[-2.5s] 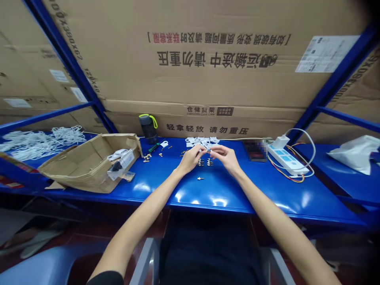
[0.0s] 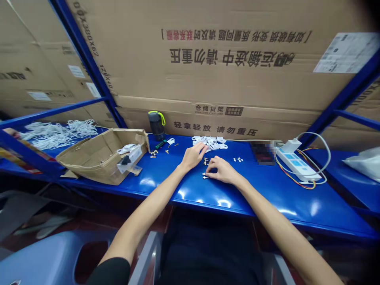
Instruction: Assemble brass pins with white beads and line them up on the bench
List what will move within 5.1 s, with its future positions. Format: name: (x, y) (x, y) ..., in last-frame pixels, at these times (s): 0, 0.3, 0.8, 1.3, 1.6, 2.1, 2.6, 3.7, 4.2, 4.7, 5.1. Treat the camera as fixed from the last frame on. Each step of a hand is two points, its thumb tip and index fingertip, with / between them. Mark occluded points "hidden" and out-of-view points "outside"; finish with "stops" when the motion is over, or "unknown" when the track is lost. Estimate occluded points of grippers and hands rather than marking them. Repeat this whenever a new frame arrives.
brass pin: hidden hidden hidden hidden hidden (202, 148) (213, 153) (212, 150) (210, 149) (211, 149) (214, 151)
white bead: hidden hidden hidden hidden hidden (223, 152) (215, 154) (216, 151) (220, 151) (219, 151) (216, 152)
left hand: (208, 148)/(207, 150) (207, 147)/(207, 149) (199, 152)/(199, 150) (196, 151)/(197, 151) (195, 151)/(196, 151) (203, 150)/(204, 150) (212, 154)/(213, 153) (212, 151)/(213, 150) (211, 149)/(211, 149) (212, 150)/(212, 150) (213, 151)/(214, 152)
right hand: (206, 174)/(206, 175) (206, 174)/(206, 175) (232, 156)/(231, 156) (236, 158)/(234, 159) (237, 158)/(235, 159) (224, 153)/(223, 154) (215, 155)/(214, 155) (218, 153)/(217, 153) (219, 151)/(219, 150) (219, 151)/(220, 150) (217, 153)/(218, 153)

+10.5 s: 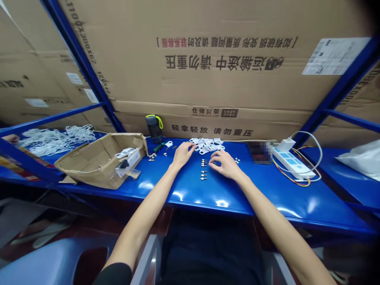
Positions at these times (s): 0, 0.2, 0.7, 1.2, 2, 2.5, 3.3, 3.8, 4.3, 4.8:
brass pin: hidden hidden hidden hidden hidden (192, 150) (210, 153) (210, 152) stops
left hand: (196, 147)/(196, 147) (195, 151)/(195, 150) (190, 152)/(189, 150) (193, 151)/(191, 150) (190, 151)/(190, 152) (192, 149)/(192, 151) (210, 156)/(211, 154) (211, 154)/(211, 153) (209, 150)/(208, 151) (209, 151)/(208, 151)
right hand: (210, 164)/(210, 165) (228, 155)/(226, 154) (235, 158)/(233, 157) (239, 159)/(237, 160) (239, 158)/(237, 159) (237, 158)/(238, 159) (213, 155)/(213, 157) (215, 153)/(214, 155) (230, 159)/(232, 158) (234, 160)/(231, 159)

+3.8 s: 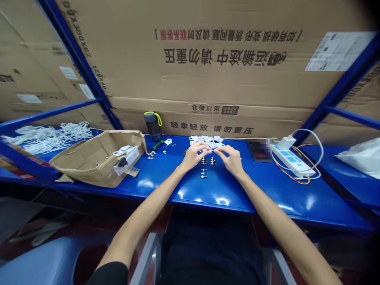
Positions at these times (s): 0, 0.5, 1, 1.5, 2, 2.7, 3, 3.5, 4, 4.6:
white bead: hidden hidden hidden (229, 162) (222, 161) (222, 161) (221, 160) (221, 153) (219, 151) (217, 151)
right hand: (215, 151)/(214, 153) (231, 157)/(232, 156) (234, 158)/(231, 157) (231, 162)/(228, 161) (225, 157)/(221, 157) (223, 161)/(222, 161) (223, 160)/(222, 160) (221, 153)/(223, 153) (219, 152)/(221, 151) (218, 152)/(218, 151)

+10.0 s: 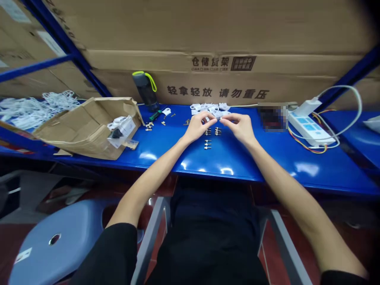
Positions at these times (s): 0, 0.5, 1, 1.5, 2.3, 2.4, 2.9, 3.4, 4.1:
brass pin: (216, 120) (216, 123) (215, 125) (212, 129) (206, 138) stops
white bead: (220, 120) (218, 124) (216, 125) (211, 129) (205, 138) stops
left hand: (219, 121)/(215, 122) (220, 122)/(217, 124) (217, 125)/(215, 126) (210, 113)/(211, 119) (209, 113)/(208, 120) (210, 114)/(208, 120) (211, 115)/(208, 122) (215, 126)/(212, 130) (201, 159)/(197, 142)
right hand: (220, 121)/(221, 120) (218, 123)/(218, 124) (217, 125)/(216, 126) (214, 129)/(213, 131) (208, 138)/(208, 139) (209, 138)/(209, 139) (209, 136)/(209, 138) (213, 131)/(211, 132) (225, 159)/(225, 142)

